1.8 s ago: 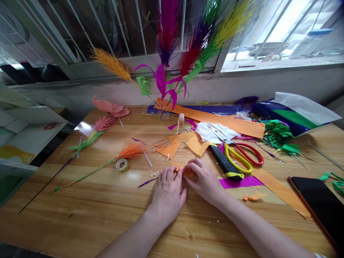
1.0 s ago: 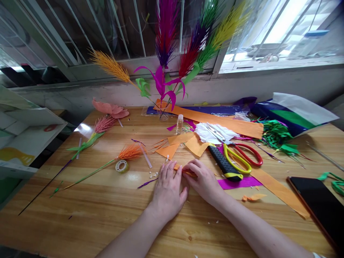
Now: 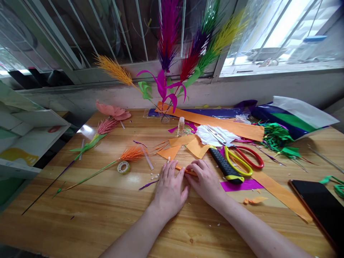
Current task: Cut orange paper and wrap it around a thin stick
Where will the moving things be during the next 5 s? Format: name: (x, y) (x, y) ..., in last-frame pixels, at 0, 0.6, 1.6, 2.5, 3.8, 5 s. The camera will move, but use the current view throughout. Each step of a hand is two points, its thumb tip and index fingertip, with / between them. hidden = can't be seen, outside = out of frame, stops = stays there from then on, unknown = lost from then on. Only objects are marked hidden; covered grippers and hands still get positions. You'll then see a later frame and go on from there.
rolled orange paper spike: (185, 171) (186, 179) (189, 190) (188, 188) (187, 188) (185, 185)
left hand: (186, 185)/(186, 169) (185, 170)/(188, 168) (189, 177)/(188, 185) (186, 176)/(185, 182) (186, 178)/(190, 176) (185, 175)/(187, 173)
right hand: (189, 172)/(187, 172) (188, 175)/(187, 177) (187, 187)/(184, 197) (187, 189)/(183, 201) (189, 192)/(182, 204) (188, 195)/(182, 206)

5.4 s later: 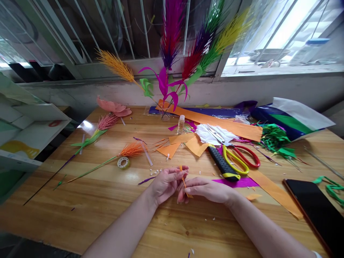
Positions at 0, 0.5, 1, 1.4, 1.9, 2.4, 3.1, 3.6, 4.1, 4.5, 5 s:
rolled orange paper spike: (184, 181) (180, 178) (184, 178) (186, 179) (184, 180) (181, 179) (180, 177) (178, 175) (179, 176) (178, 178) (175, 174)
left hand: (184, 174)/(185, 173) (180, 167)/(182, 164) (183, 168)/(189, 170) (184, 168)/(188, 167) (180, 167)/(187, 163) (182, 171)/(181, 169) (180, 168)/(186, 169) (179, 166)/(187, 165) (177, 173)/(186, 170) (179, 169)/(179, 169) (176, 166)/(175, 166)
right hand: (187, 190)/(180, 201) (184, 188)/(178, 200) (187, 186)/(178, 188) (186, 178)/(180, 187) (184, 182)/(179, 193) (184, 188)/(179, 199) (186, 188)/(180, 199) (185, 188)/(178, 199) (188, 189)/(181, 201) (183, 192)/(179, 207) (181, 189)/(179, 197)

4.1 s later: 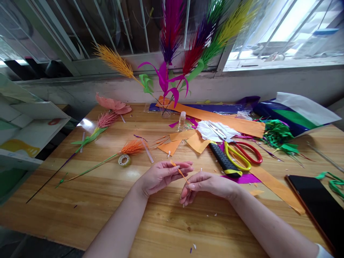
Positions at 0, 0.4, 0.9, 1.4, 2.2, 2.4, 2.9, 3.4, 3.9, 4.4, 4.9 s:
rolled orange paper spike: (181, 173) (180, 175) (176, 171) (174, 168) (182, 175) (183, 174) (183, 175) (184, 176) (185, 176) (185, 177) (184, 174)
left hand: (179, 170)/(188, 167) (181, 166)/(181, 166) (177, 163)/(176, 163) (172, 159)/(172, 159) (180, 163)/(182, 164) (184, 165)/(185, 166) (184, 165)/(186, 166) (184, 165)/(185, 166) (185, 165)/(185, 166) (183, 164)/(185, 165) (181, 161)/(183, 163)
right hand: (190, 186)/(183, 198) (185, 188)/(181, 203) (183, 186)/(181, 194) (186, 192)/(181, 184) (186, 184)/(179, 183) (184, 182)/(185, 186) (185, 178)/(184, 183) (185, 182)/(188, 186) (185, 183)/(189, 185) (187, 184)/(185, 185) (184, 183)/(192, 181)

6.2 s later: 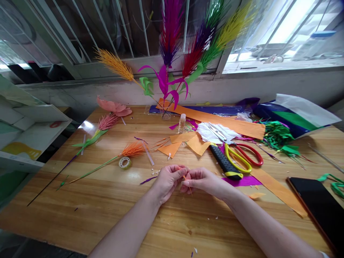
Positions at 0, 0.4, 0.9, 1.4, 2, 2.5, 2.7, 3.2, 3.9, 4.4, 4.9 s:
rolled orange paper spike: (185, 179) (187, 179) (184, 180) (186, 176) (185, 172) (184, 176) (182, 176) (181, 173) (179, 171) (177, 170) (173, 170)
left hand: (187, 169)/(187, 171) (185, 171)/(190, 174) (187, 171)/(185, 175) (185, 169)/(189, 171) (179, 166)/(186, 163) (183, 171)/(181, 170) (183, 170)/(180, 169) (178, 165)/(177, 164) (177, 164)/(177, 163) (174, 164)/(174, 163) (170, 162)/(170, 162)
right hand: (184, 182)/(187, 188) (187, 183)/(188, 190) (184, 186)/(188, 190) (188, 183)/(191, 189) (189, 185)/(191, 189) (187, 189)/(190, 190) (186, 189)/(190, 190) (188, 193)/(192, 188) (189, 194)/(184, 188) (189, 196)/(193, 189) (244, 151)/(246, 146)

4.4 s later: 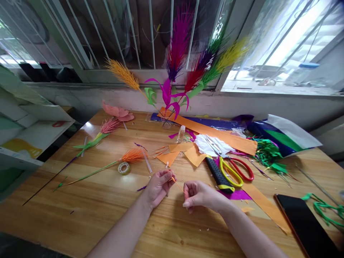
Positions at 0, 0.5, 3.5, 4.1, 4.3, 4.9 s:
rolled orange paper spike: (174, 180) (170, 179) (173, 165) (182, 175) (186, 183) (188, 190)
yellow-handled scissors: (226, 168) (226, 168) hidden (238, 174) stops
red-handled scissors: (238, 166) (240, 162) hidden (251, 171) stops
left hand: (171, 173)/(171, 173) (168, 171)/(167, 171) (168, 157)/(169, 159) (177, 167)/(178, 169) (179, 170)/(180, 172) (186, 178)/(186, 182)
right hand: (184, 205)/(188, 199) (236, 165)/(239, 160) unknown

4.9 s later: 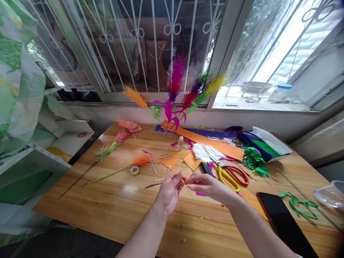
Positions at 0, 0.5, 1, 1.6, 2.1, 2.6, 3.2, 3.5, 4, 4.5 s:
rolled orange paper spike: (183, 183) (186, 183) (189, 187) (183, 187) (175, 181) (165, 154) stops
orange paper triangle: (170, 163) (170, 163) (170, 163) (170, 163) (170, 163) (170, 163) (170, 164) (170, 164) (173, 166) (180, 183)
left hand: (182, 173)/(182, 177) (182, 173)/(183, 175) (189, 181)/(189, 181) (184, 178)/(180, 180) (169, 175)/(168, 173) (149, 176)/(148, 174) (159, 184)/(160, 183) (161, 188)/(164, 187) (160, 187)/(162, 186) (161, 191)/(164, 187)
right hand: (189, 188)/(185, 187) (186, 189)/(193, 189) (190, 193)/(194, 194) (183, 190)/(188, 192) (178, 185)/(181, 188) (170, 155)/(169, 155) (173, 164)/(175, 165) (174, 164)/(175, 166) (179, 170)/(181, 175) (186, 188)/(186, 189)

